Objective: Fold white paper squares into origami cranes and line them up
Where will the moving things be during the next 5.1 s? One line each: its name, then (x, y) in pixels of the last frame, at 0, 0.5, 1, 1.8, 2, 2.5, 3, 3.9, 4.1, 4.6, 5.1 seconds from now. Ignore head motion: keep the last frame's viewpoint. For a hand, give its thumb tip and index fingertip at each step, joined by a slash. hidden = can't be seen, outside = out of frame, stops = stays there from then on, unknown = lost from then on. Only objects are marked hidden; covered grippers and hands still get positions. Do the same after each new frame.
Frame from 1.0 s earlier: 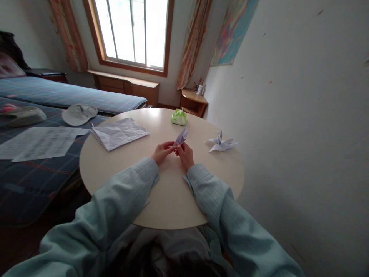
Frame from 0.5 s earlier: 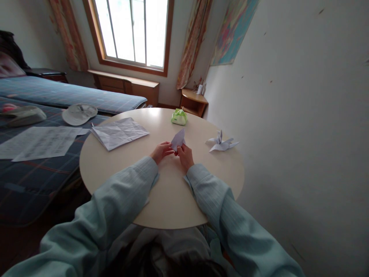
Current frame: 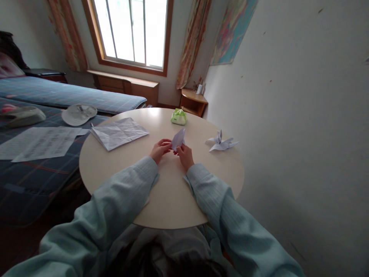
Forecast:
right hand: (178, 147)/(174, 150) (178, 143)/(176, 146) (179, 141)/(175, 145) (177, 142)/(182, 142) (175, 143)/(180, 143) (173, 147)/(177, 147) (171, 149)/(175, 149) (174, 144)/(177, 148) (180, 141)/(179, 142) (181, 141)/(182, 139) (175, 149)/(175, 149)

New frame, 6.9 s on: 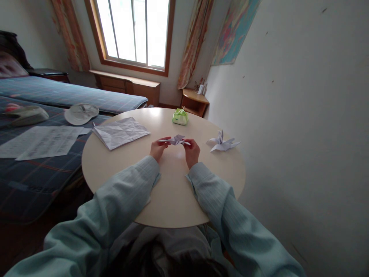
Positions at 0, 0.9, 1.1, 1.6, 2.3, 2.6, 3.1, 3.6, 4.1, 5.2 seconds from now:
right hand: (184, 142)/(183, 141) (178, 144)/(180, 144) (177, 144)/(179, 144) (177, 143)/(178, 144) (180, 141)/(183, 140) (177, 144)/(177, 146) (180, 143)/(179, 144) (181, 145)/(180, 145) (183, 143)/(183, 144) (184, 143)/(183, 143)

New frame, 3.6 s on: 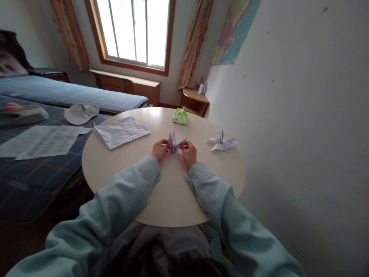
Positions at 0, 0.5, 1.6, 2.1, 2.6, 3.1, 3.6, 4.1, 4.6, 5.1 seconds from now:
left hand: (171, 144)/(170, 144) (169, 142)/(168, 142) (175, 142)/(173, 138) (173, 141)/(172, 139) (171, 140)/(169, 137) (170, 141)/(167, 139) (170, 141)/(168, 139) (179, 147)/(178, 147) (178, 146)/(177, 145) (175, 142)/(177, 140)

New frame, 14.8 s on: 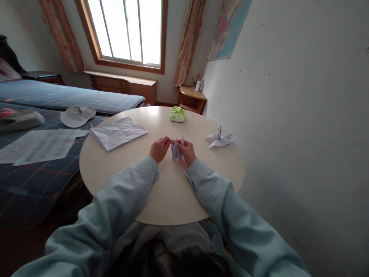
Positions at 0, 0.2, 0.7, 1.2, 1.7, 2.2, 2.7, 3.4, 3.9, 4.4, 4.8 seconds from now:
white origami paper crane: (177, 150) (178, 150) (178, 150) (178, 151) (174, 143) (173, 141) (171, 139) (173, 140) stops
left hand: (170, 141)/(171, 144) (171, 142)/(172, 145) (171, 142)/(171, 147) (176, 147)/(173, 150) (170, 140)/(168, 144) (167, 139)/(167, 140) (165, 136)/(164, 138) (170, 142)/(170, 140) (171, 143)/(172, 142) (169, 140)/(169, 139) (170, 141)/(170, 139)
right hand: (174, 142)/(173, 143) (174, 142)/(174, 143) (174, 143)/(174, 143) (177, 141)/(176, 142) (177, 140)/(176, 141) (179, 139)/(180, 140) (179, 139)/(180, 140) (177, 140)/(180, 140) (175, 141)/(182, 140) (174, 143)/(179, 138) (174, 143)/(180, 138)

